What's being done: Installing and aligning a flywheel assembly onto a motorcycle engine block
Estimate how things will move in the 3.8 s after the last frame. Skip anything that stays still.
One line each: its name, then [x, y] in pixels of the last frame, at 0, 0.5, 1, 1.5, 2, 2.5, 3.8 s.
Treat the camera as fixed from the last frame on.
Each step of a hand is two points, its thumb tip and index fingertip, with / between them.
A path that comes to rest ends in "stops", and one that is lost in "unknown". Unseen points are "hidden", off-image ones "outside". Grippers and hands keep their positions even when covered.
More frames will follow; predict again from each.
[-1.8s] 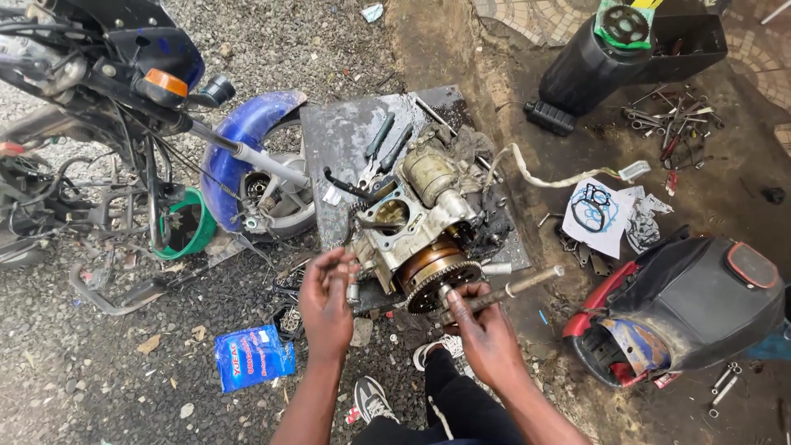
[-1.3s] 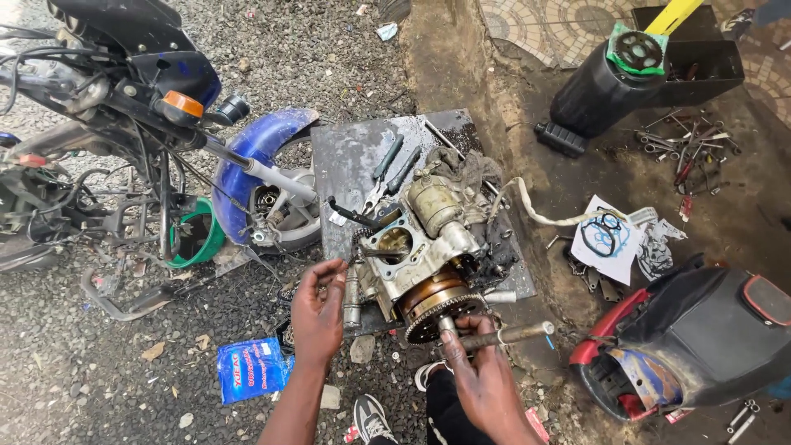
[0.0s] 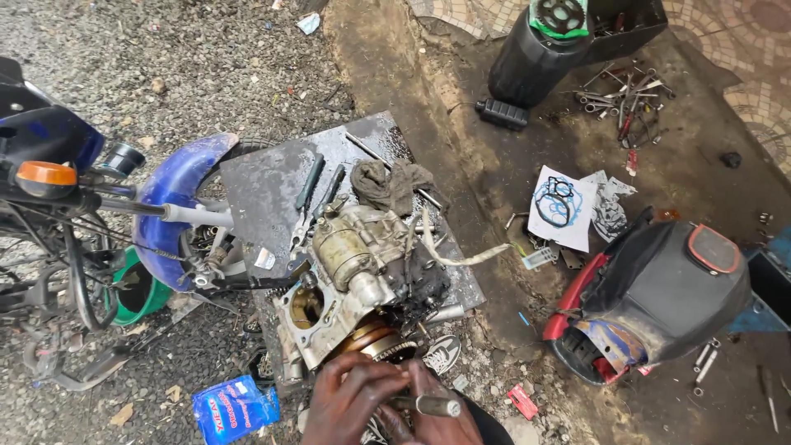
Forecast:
steel socket wrench with long handle: [423, 404] [413, 418] [418, 416] [424, 414] [419, 410] [420, 408] [426, 406]
long steel rod with hex head: hidden hidden hidden [474, 236] [453, 223] [403, 192] [247, 290]
engine block with toothed flywheel: [356, 287] [353, 286] [356, 283] [349, 288] [332, 295] [329, 301] [324, 312]
left hand: outside/[405, 387] [411, 415]/[411, 396] [414, 397]/[412, 386] [419, 418]/[413, 395] [401, 424]/[405, 397] [401, 433]/[406, 393] [399, 439]/[412, 383]
right hand: [380, 425]/[383, 395] [421, 382]/[431, 355] [432, 238]/[425, 224] [486, 241]/[478, 234] unknown

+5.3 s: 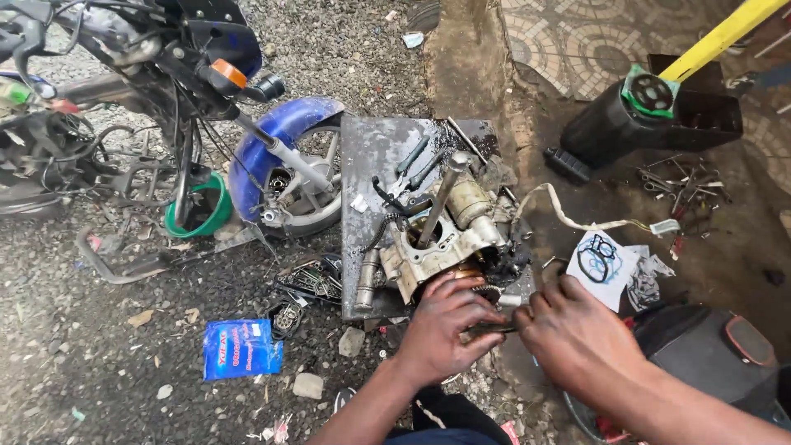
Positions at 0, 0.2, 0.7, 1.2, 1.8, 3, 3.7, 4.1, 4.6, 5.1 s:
steel socket wrench with long handle: [509, 326] [512, 320] [525, 311] [518, 324] [519, 334] [532, 289] [531, 295] [525, 304] [486, 318] [477, 323]
long steel rod with hex head: [441, 200] [441, 200] [441, 200] [441, 200] [438, 192] [440, 186] [445, 185] [443, 186] [406, 194] [394, 197]
left hand: [502, 342]/[498, 319] [434, 284]/[432, 271] [410, 243]/[414, 235] [391, 232]/[398, 217] [443, 220]/[427, 223] [436, 216]/[424, 227] [435, 216]/[424, 226] [436, 215]/[427, 227] [430, 207]/[424, 237] [432, 205]/[423, 236]
right hand: [533, 329]/[535, 327] [532, 325]/[541, 313] [522, 316]/[526, 303] [479, 343]/[511, 327] [453, 345]/[481, 328] [464, 347]/[478, 315] [470, 347]/[482, 316] [464, 338]/[493, 313] [461, 332]/[473, 327] [459, 326]/[463, 324]

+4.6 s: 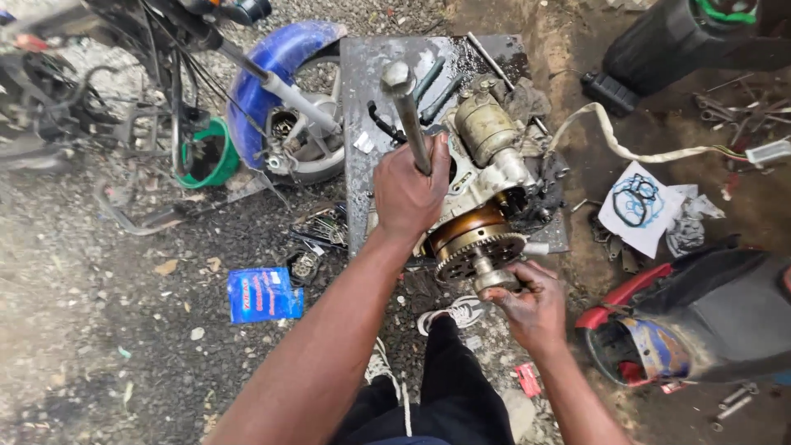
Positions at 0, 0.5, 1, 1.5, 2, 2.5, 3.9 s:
steel socket wrench with long handle: [509, 276] [498, 281] [484, 285] [487, 284] [490, 284] [483, 283] [531, 289]
long steel rod with hex head: [413, 130] [397, 134] [398, 141] [391, 158] [421, 136] [450, 119] [450, 119]
left hand: [442, 145]/[436, 183] [445, 142]/[434, 182] [460, 144]/[439, 183] [411, 110]/[434, 150] [453, 94]/[465, 145] [484, 179]/[452, 143] [479, 213]/[440, 145]
right hand: [479, 291]/[494, 285] [478, 284]/[482, 282] [475, 291]/[481, 282] [477, 295]/[488, 286] [497, 289]/[480, 274] [496, 288]/[483, 276] [488, 304]/[488, 287]

